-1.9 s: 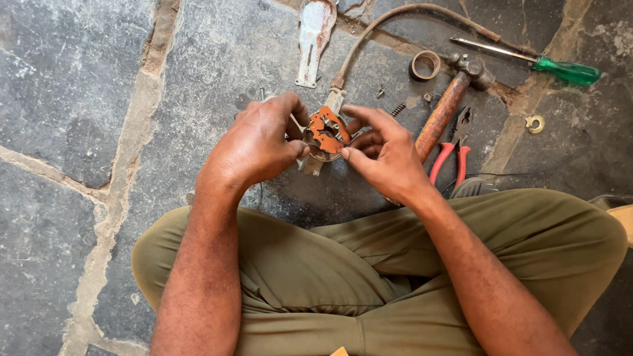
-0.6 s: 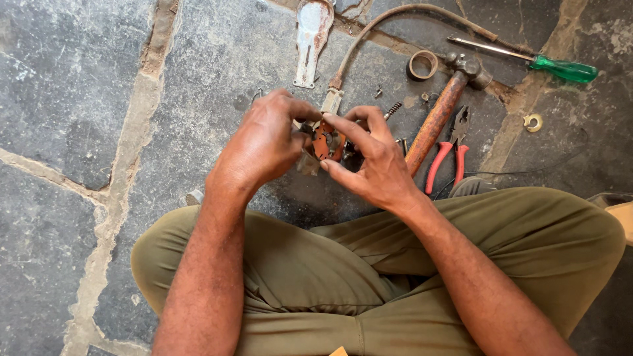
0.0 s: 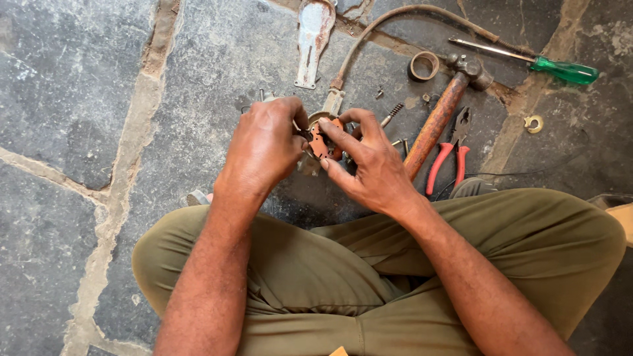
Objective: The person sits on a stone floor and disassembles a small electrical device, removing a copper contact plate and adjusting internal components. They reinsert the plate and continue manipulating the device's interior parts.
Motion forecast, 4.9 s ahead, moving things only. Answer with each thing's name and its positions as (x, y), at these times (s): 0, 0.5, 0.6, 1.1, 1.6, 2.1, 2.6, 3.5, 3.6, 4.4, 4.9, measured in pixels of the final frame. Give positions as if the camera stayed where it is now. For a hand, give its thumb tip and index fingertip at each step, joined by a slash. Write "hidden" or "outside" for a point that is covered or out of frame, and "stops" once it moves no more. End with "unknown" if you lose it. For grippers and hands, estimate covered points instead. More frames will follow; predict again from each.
left hand: (306, 138)/(302, 126) (308, 130)/(298, 114) (306, 128)/(300, 111) (307, 143)/(307, 115) (309, 143)/(307, 110) (309, 140)/(309, 110) (318, 136)/(313, 108) (309, 141)/(303, 132) (307, 141)/(307, 125) (307, 141)/(313, 123) (302, 139)/(312, 119)
right hand: (326, 164)/(323, 120) (325, 160)/(336, 112) (327, 160)/(337, 112) (333, 156)/(338, 109) (334, 156)/(333, 112) (333, 154)/(331, 115) (332, 157)/(341, 105) (330, 165)/(326, 116) (328, 165)/(325, 118) (326, 169)/(339, 117) (324, 166)/(345, 122)

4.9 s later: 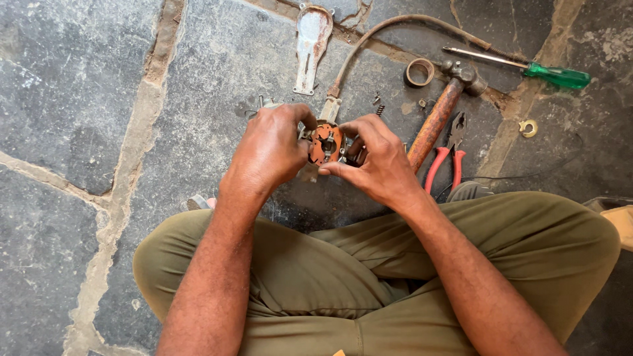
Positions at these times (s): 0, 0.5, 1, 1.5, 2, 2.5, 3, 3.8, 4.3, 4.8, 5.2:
copper-orange contact plate: (325, 144) (327, 142) (327, 142) (325, 142) (322, 144) (323, 145) (320, 149) (328, 166) (329, 166) (324, 164) (320, 154)
left hand: (302, 144)/(311, 125) (311, 143)/(310, 124) (309, 142)/(313, 121) (304, 140)/(310, 124) (301, 140)/(297, 136) (308, 147)/(294, 139) (297, 154)/(287, 141) (308, 160)/(314, 145) (322, 158)/(316, 154) (311, 157)/(307, 149) (298, 143)/(290, 137)
right hand: (323, 171)/(343, 128) (321, 170)/(343, 127) (325, 171)/(342, 124) (328, 168)/(341, 122) (323, 171)/(339, 127) (324, 170)/(341, 128) (320, 174)/(335, 130) (329, 163)/(331, 154) (329, 159)/(334, 149) (321, 164)/(327, 140) (314, 180)/(324, 131)

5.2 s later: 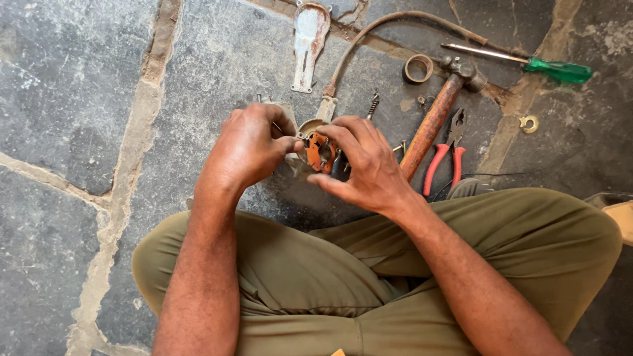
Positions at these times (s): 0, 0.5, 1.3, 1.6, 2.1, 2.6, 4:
right hand: (315, 178)/(324, 129) (327, 168)/(328, 155) (324, 172)/(323, 142) (326, 170)/(324, 129) (321, 162)/(323, 125) (318, 175)/(316, 136) (323, 169)/(329, 126)

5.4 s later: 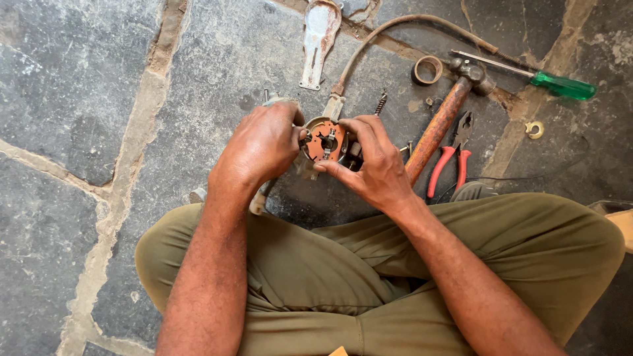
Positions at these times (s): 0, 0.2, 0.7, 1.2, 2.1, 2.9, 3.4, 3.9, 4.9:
left hand: (303, 132)/(299, 128) (300, 133)/(297, 132) (304, 132)/(302, 130) (313, 144)/(310, 129) (312, 145)/(303, 142) (315, 144)/(304, 138) (310, 141)/(304, 142) (316, 147)/(304, 140) (299, 146)/(298, 135)
right hand: (320, 167)/(344, 123) (322, 158)/(348, 127) (333, 167)/(338, 112) (324, 168)/(345, 124) (327, 172)/(344, 128) (324, 174)/(342, 127) (329, 171)/(343, 131) (332, 174)/(347, 133) (321, 176)/(329, 126)

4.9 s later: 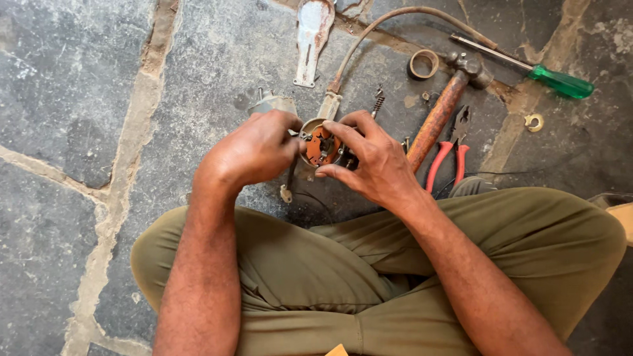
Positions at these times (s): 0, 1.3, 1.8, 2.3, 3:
left hand: (299, 144)/(297, 133) (287, 147)/(306, 133) (309, 146)/(303, 136) (298, 150)/(289, 145) (302, 143)/(305, 131)
right hand: (321, 173)/(328, 124) (324, 175)/(320, 132) (322, 179)/(315, 133) (320, 181)/(311, 139) (327, 175)/(306, 141)

